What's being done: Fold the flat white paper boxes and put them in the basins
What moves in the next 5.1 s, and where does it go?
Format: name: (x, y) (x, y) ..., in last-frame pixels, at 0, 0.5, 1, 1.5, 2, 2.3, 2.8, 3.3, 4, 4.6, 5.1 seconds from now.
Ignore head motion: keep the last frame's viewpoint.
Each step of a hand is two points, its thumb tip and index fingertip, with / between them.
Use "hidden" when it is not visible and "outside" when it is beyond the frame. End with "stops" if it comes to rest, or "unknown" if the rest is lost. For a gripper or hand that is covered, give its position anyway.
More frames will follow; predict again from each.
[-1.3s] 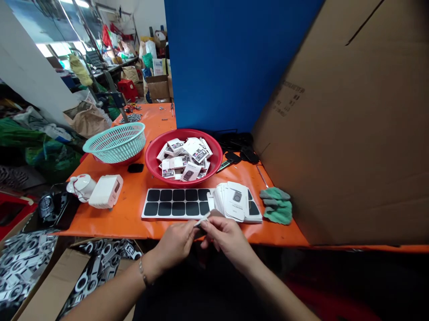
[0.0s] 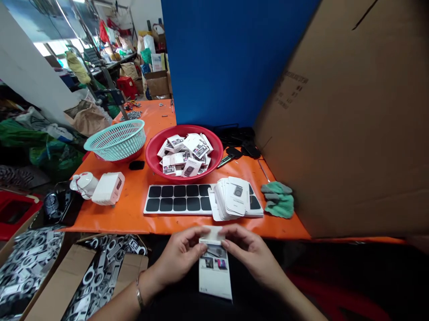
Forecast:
stack of flat white boxes: (231, 198) (231, 198) (231, 198) (231, 198) (227, 199) (224, 198) (223, 205) (208, 207) (202, 202) stops
white paper box: (214, 265) (213, 269) (216, 270) (188, 169) (200, 150) stops
white paper box: hidden hidden hidden hidden hidden hidden hidden hidden hidden (204, 205) (204, 194)
left hand: (210, 247)/(213, 234) (211, 245)/(210, 244) (213, 251)/(215, 253) (176, 201)/(174, 195) (225, 194)/(219, 196) (228, 203)/(223, 191) (216, 209)/(214, 192) (204, 199)/(202, 197) (188, 172)/(187, 174) (200, 210)/(195, 193) (191, 196)/(195, 184)
right hand: (221, 241)/(217, 236) (214, 243)/(213, 244) (219, 247)/(218, 251) (221, 175)/(220, 167) (227, 196)/(226, 198) (226, 198)/(224, 192) (224, 205)/(221, 195) (224, 205)/(218, 195) (203, 196)/(203, 191) (203, 196)/(202, 192) (210, 185)/(213, 189)

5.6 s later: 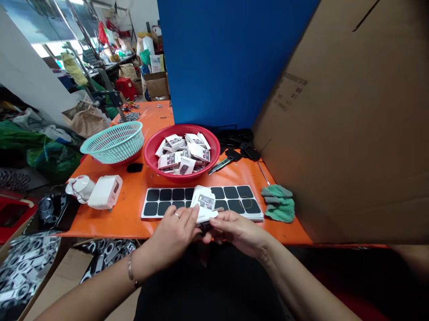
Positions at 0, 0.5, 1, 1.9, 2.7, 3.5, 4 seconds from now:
white paper box: (204, 218) (199, 235) (204, 277) (206, 294) (168, 156) stops
white paper box: hidden hidden hidden hidden (202, 207) (200, 192) (197, 215)
left hand: (198, 227)/(202, 210) (196, 224)/(203, 225) (201, 260)/(198, 253) (206, 253)/(204, 253) (194, 216)/(195, 203) (187, 201)/(191, 181) (193, 220)/(200, 212)
right hand: (208, 218)/(203, 231) (210, 219)/(209, 201) (211, 259)/(207, 250) (207, 250)/(210, 254) (203, 191)/(201, 187) (201, 187)/(203, 194) (194, 209)/(196, 221)

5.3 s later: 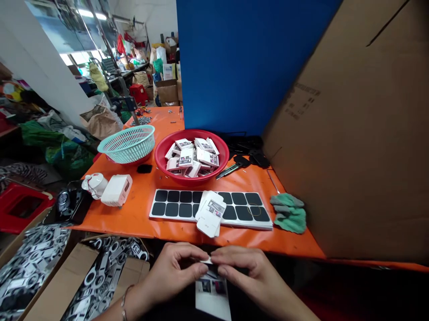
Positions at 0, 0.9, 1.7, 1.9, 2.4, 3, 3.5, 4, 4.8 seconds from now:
white paper box: (212, 289) (209, 270) (193, 154) stops
white paper box: hidden hidden (213, 214) (215, 214) (207, 228) (194, 227) (203, 254) (207, 278) (206, 277)
left hand: (208, 266)/(212, 257) (191, 239)/(193, 233) (207, 229)/(209, 211) (207, 222)/(209, 204) (202, 223)/(209, 203) (192, 212)/(190, 227) (199, 246)/(193, 223) (202, 258)/(203, 241) (202, 254)/(200, 255)
right hand: (216, 265)/(207, 259) (212, 244)/(206, 237) (213, 202)/(215, 206) (216, 200)/(220, 206) (212, 217)/(207, 227) (208, 210)/(213, 190) (210, 239)/(209, 223) (211, 253)/(206, 248) (204, 248)/(206, 254)

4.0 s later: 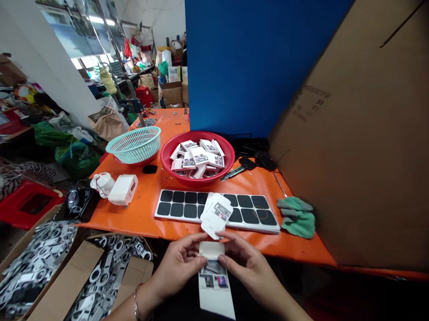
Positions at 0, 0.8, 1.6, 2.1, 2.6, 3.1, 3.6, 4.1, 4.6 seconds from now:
white paper box: (214, 279) (214, 277) (195, 140) stops
white paper box: hidden hidden hidden (219, 217) (219, 200) (208, 228) (208, 243) (210, 276) (213, 285)
left hand: (208, 259)/(209, 242) (209, 255)/(206, 257) (194, 216)/(193, 203) (213, 235)/(215, 215) (201, 202)/(213, 189) (204, 230)/(206, 230) (201, 230)/(205, 226) (207, 256)/(202, 259) (209, 260)/(209, 256)
right hand: (218, 255)/(213, 250) (211, 250)/(212, 255) (222, 187)/(222, 178) (217, 205)/(218, 205) (226, 198)/(225, 202) (207, 221)/(203, 236) (213, 226)/(208, 210) (216, 263)/(214, 258) (215, 259)/(211, 257)

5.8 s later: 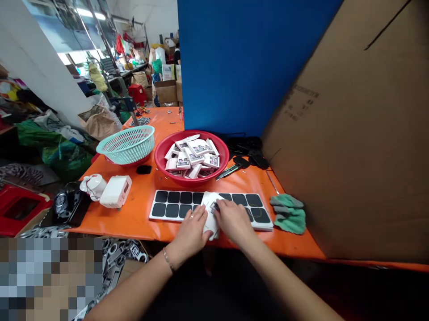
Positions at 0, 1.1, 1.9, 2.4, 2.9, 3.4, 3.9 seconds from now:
white paper box: (212, 214) (217, 202) (206, 221) (207, 246) (213, 286) stops
left hand: (208, 230)/(210, 212) (199, 205)/(208, 195) (198, 221)/(196, 235) (199, 239)/(194, 216) (206, 264)/(202, 269) (210, 262)/(206, 259) (208, 266)/(209, 266)
right hand: (216, 208)/(214, 200) (225, 198)/(223, 202) (216, 217)/(214, 204) (213, 238)/(214, 209) (214, 262)/(217, 271) (210, 259)/(209, 260) (215, 264)/(210, 264)

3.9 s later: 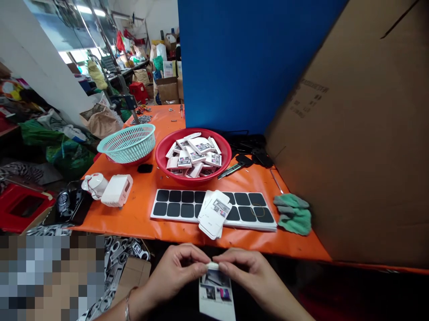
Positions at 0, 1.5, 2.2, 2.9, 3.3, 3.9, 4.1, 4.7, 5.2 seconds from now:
white paper box: (217, 292) (193, 153) stops
white paper box: hidden (213, 206) (199, 220) (208, 274) (213, 286) (215, 294) (213, 290) (189, 131) (189, 131)
white paper box: hidden hidden hidden hidden hidden hidden hidden (213, 211) (212, 196)
left hand: (210, 267)/(211, 267) (197, 206)/(208, 193) (194, 221)/(196, 235) (206, 267)/(204, 254) (209, 265)/(211, 246) (210, 265)/(210, 266) (205, 271)/(209, 265) (214, 228)/(217, 210) (197, 198)/(204, 187)
right hand: (217, 266)/(211, 265) (222, 205)/(221, 199) (217, 217)/(216, 199) (214, 262)/(209, 246) (218, 260)/(212, 251) (216, 262)/(212, 265) (215, 269)/(210, 264) (218, 209)/(213, 201) (222, 193)/(222, 187)

